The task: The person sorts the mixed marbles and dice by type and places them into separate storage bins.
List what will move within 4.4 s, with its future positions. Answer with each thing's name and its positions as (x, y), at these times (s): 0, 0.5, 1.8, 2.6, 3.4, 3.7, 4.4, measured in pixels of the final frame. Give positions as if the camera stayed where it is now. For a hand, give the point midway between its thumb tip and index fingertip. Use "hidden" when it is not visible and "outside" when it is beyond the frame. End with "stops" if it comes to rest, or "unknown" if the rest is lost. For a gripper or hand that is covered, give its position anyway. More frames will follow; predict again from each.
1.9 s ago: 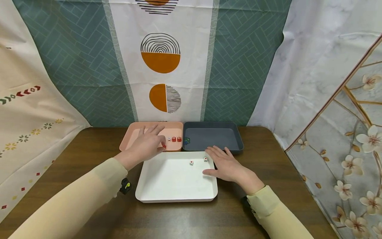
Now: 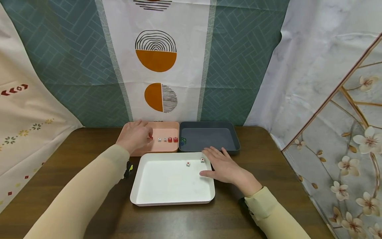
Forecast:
left hand: (148, 139) (148, 140) (150, 138) (158, 138) (164, 141) (167, 145) (174, 151)

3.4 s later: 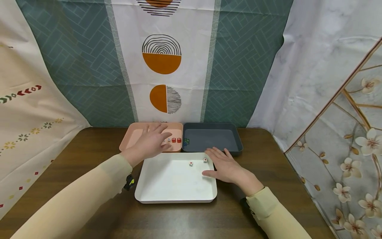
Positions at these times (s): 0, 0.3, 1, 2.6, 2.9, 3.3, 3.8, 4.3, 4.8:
left hand: (168, 141) (171, 144) (178, 151) (189, 165) stops

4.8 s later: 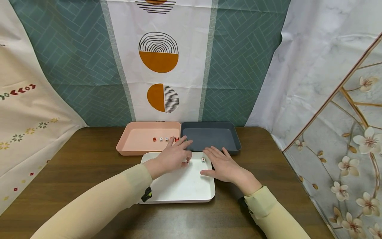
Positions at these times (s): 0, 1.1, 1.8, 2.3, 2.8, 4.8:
small white die: (187, 161) (171, 152) (159, 144) (153, 141) (149, 140) (148, 139)
left hand: (185, 165) (169, 156) (156, 147) (150, 144) (147, 144) (144, 140)

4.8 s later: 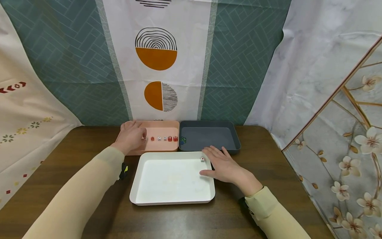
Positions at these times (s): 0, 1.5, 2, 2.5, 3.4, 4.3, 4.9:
left hand: (142, 140) (143, 140) (143, 136) (147, 135) (165, 138) (185, 151) (194, 160)

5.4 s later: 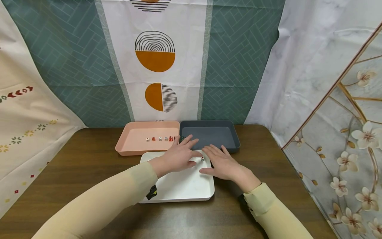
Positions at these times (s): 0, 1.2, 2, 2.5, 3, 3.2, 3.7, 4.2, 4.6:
small white die: (203, 158) (201, 159) (196, 161) (195, 162) (193, 161) (190, 158) (180, 151) (166, 145) (159, 141)
left hand: (197, 161) (198, 163) (194, 165) (193, 166) (191, 165) (188, 163) (178, 154) (165, 148) (156, 143)

